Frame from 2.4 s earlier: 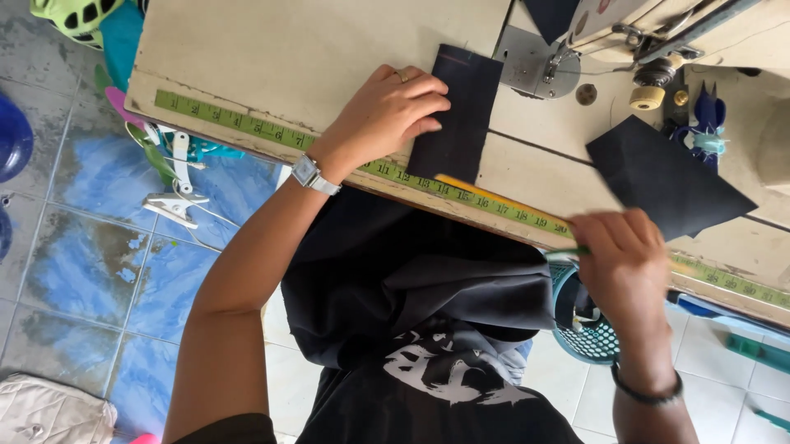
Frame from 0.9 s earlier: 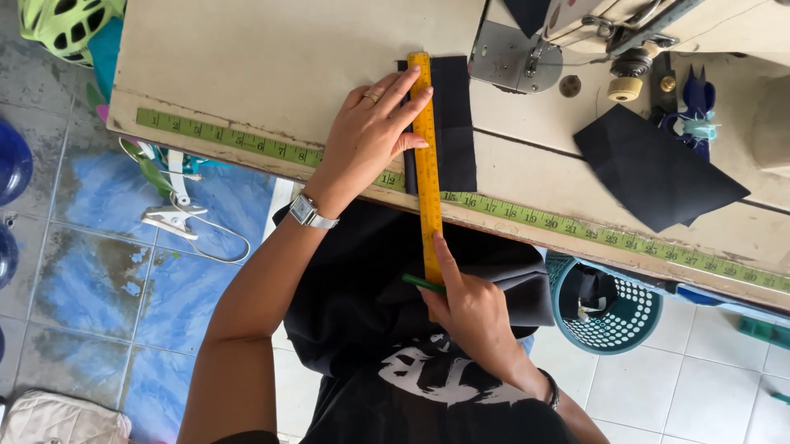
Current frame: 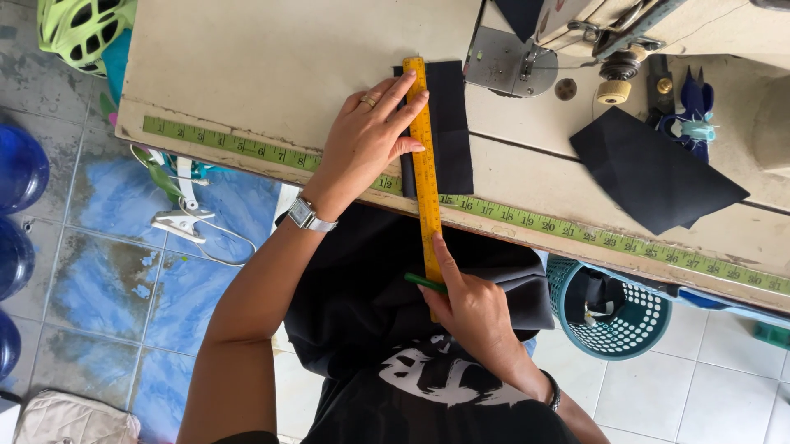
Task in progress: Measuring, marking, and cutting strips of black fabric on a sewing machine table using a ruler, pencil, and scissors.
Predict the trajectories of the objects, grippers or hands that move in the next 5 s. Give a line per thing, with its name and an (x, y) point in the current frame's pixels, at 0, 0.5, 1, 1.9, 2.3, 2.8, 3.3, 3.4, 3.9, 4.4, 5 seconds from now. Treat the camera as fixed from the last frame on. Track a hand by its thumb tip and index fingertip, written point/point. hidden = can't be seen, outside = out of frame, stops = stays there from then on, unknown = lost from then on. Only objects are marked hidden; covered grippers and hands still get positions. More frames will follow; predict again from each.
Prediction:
yellow ruler: (426, 187) (426, 189) (426, 190) (421, 187) (422, 187) (422, 187) (423, 187) (421, 189) (606, 165) (549, 107) (549, 107)
green pencil: (427, 284) (515, 269) (464, 68) (460, 76) (457, 77) (453, 75) (490, 248) (448, 260) (622, 227) (613, 66) (613, 66)
wide black fabric piece: (655, 171) (655, 171) (655, 171) (655, 171) (655, 171) (655, 171) (655, 171) (655, 171) (655, 171) (627, 162) (745, 146)
left hand: (419, 146)/(424, 94) (419, 145)/(422, 94) (414, 146)/(416, 99) (411, 146)/(414, 98) (413, 145)/(414, 99) (413, 146)/(414, 101) (411, 149)/(414, 104) (412, 147)/(415, 102) (413, 144)/(412, 107) stops
right hand: (426, 287)/(441, 238) (498, 260)/(489, 257) (440, 72)/(438, 62) (440, 77)/(435, 72) (439, 80)/(434, 74) (434, 76)/(431, 77) (466, 262)/(451, 264) (427, 277)/(435, 282) (599, 237)/(608, 255) (650, 114)/(701, 81) (732, 169)/(741, 163)

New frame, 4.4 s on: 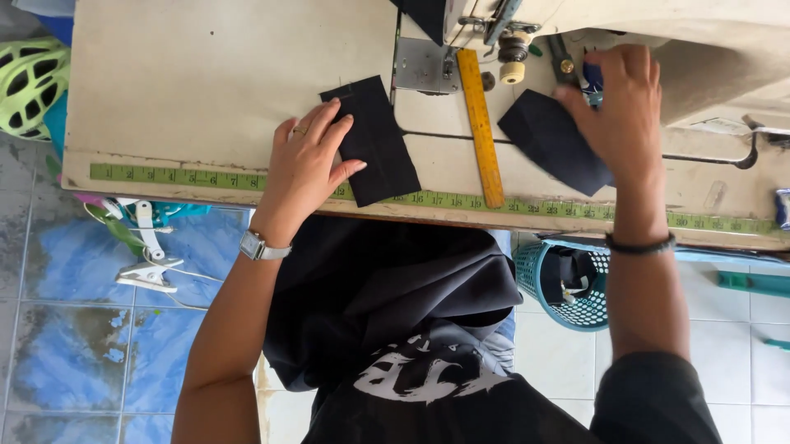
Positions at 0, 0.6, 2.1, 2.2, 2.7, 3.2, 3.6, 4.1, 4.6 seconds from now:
large black tailor scissors: (565, 72) (565, 72) (518, 262) (485, 266) (447, 241) (434, 217) (435, 222) (429, 212) (420, 197)
folded black fabric with red mark: (373, 139) (373, 135) (371, 112) (371, 108) (369, 103) stops
wide black fabric piece: (555, 141) (642, 109) (659, 136) stops
left hand: (360, 159)/(348, 121) (363, 156)/(348, 118) (379, 158)/(346, 91) (381, 153)/(347, 87) (380, 151)/(343, 81) stops
right hand: (558, 93)/(592, 60) (627, 126)/(634, 120) (534, 304)/(517, 326) (517, 306)/(499, 330) (467, 281)/(476, 306) (444, 257)/(457, 279) (444, 262)/(459, 281) (436, 256)/(450, 272) (429, 241)/(444, 255)

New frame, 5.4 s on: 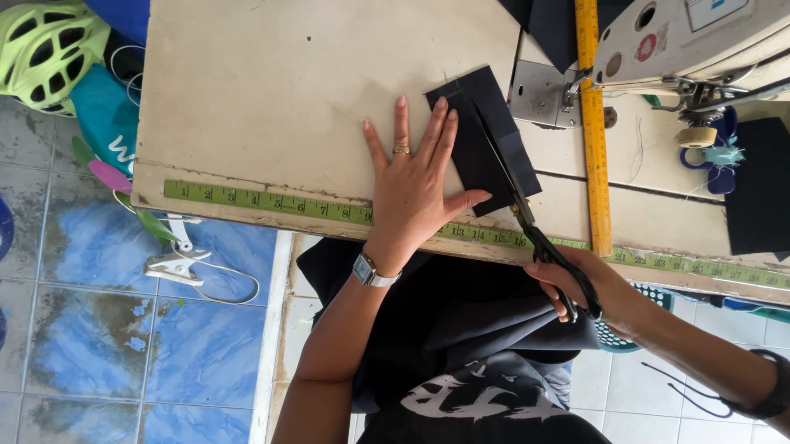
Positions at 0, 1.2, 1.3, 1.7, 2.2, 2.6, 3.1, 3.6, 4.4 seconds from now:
large black tailor scissors: (531, 227) (525, 195) (530, 218) (663, 281) (678, 144) (683, 152) (677, 159) stops
folded black fabric with red mark: (475, 146) (470, 148) (472, 151) (476, 154) (456, 172) (545, 203) (644, 255) (664, 264) (656, 263)
left hand: (492, 197)/(453, 109) (491, 196)/(453, 111) (491, 200)/(453, 114) (489, 204)/(467, 116) (471, 177)/(460, 155) (571, 187)/(545, 147) (663, 267)/(666, 231) (678, 278)/(695, 236) (677, 280)/(693, 238)
right hand: (526, 267)/(551, 296) (518, 242)/(536, 266) (528, 271)/(537, 288) (652, 322)/(651, 332) (668, 180)/(723, 181) (695, 210)/(711, 193) (673, 259)/(681, 255) (688, 280)/(690, 285) (675, 271)/(682, 284)

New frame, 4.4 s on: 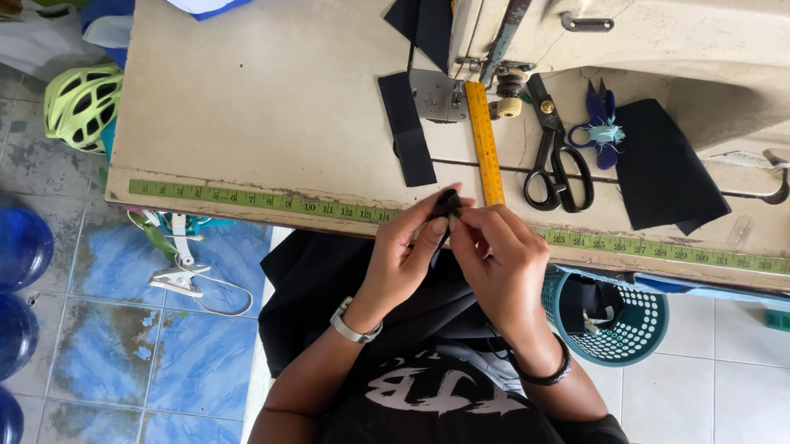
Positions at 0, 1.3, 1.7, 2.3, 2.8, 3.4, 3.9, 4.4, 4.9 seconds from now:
folded black fabric with red mark: (446, 210) (360, 97) (269, 145) (488, 188) (573, 134) (556, 157) stops
narrow black fabric strip: (406, 130) (389, 37) hidden hidden hidden hidden hidden hidden hidden
wide black fabric piece: (667, 168) (679, 258) (433, 194) (374, 140) (370, 167) (370, 180) (381, 223) (409, 228) (387, 215)
left hand: (449, 218)/(457, 183) (371, 55)/(362, 60) (255, 82)/(254, 76) (354, 140)/(325, 111) (349, 169)/(338, 137) (322, 148)/(311, 120) (395, 193)/(396, 179) (378, 211)/(384, 212) (346, 186)/(339, 178)
right hand: (459, 214)/(462, 224) (708, 301)/(728, 304) (462, 217)/(475, 195) (473, 209)/(485, 191) (555, 167)/(591, 132) (406, 185)/(417, 177) (417, 179)/(433, 158) (440, 211)/(444, 210) (405, 170)/(429, 187)

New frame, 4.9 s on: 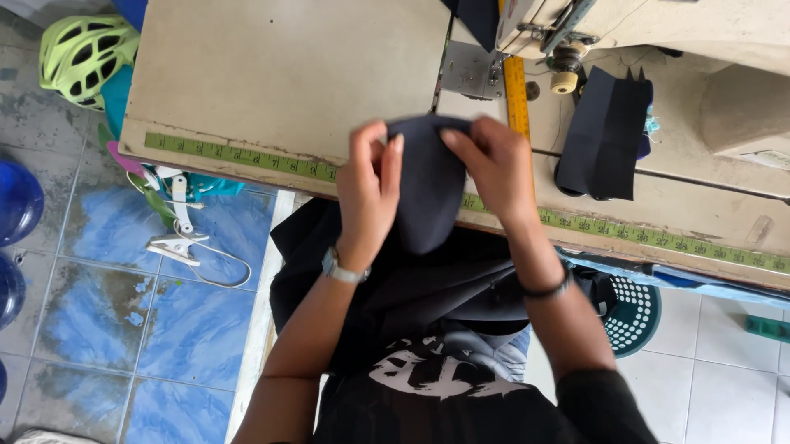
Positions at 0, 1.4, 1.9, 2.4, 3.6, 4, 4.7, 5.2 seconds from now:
folded black fabric with red mark: (605, 134) (605, 134) (605, 134) (605, 134) (575, 135) (430, 156) (466, 154) (470, 153)
wide black fabric piece: (428, 179) (410, 136) (411, 171) (405, 168) (386, 141) (376, 142) (399, 162) (393, 157)
left hand: (395, 143)/(388, 134) (360, 132)/(360, 136) (361, 149)/(366, 155) (393, 115)/(383, 108) (413, 162)/(404, 115) (378, 141)/(402, 97) (419, 126)/(416, 123) (433, 118)/(417, 113)
right hand: (449, 135)/(470, 155) (486, 128)/(464, 119) (467, 143)/(472, 145) (433, 194)/(447, 190) (574, 176)/(566, 168) (444, 209)/(435, 202) (480, 200)/(482, 204) (501, 200)/(505, 193)

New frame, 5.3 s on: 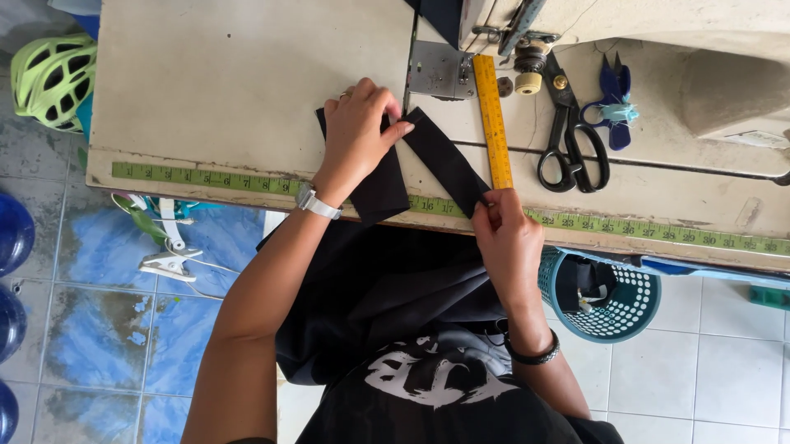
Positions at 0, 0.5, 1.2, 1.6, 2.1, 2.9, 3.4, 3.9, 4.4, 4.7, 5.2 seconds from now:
folded black fabric with red mark: (448, 162) (444, 159) (436, 164) (421, 165) (347, 140) (333, 147) (333, 146) (333, 149) (337, 147) (338, 142) (340, 141)
wide black fabric piece: (373, 168) (369, 165) (322, 129) (319, 123) (327, 119) (337, 116) (337, 116) (348, 123) (352, 120) (354, 115) (362, 117)
left hand: (408, 128)/(392, 119) (410, 123)/(397, 123) (362, 158)/(362, 149) (335, 183)/(348, 158) (343, 191)/(362, 180) (288, 163)/(297, 138) (292, 161)/(300, 140) (311, 160)/(307, 136) (347, 149)/(311, 123) (347, 144)/(312, 115) (372, 162)/(316, 113)
right hand: (483, 208)/(488, 201) (451, 152)/(469, 135) (443, 165)/(449, 144) (435, 173)/(445, 155) (369, 155)/(377, 114) (346, 151)/(348, 121) (348, 149)/(350, 121) (374, 169)/(374, 136) (371, 174)/(378, 146) (371, 170)/(377, 142) (374, 172)/(372, 157)

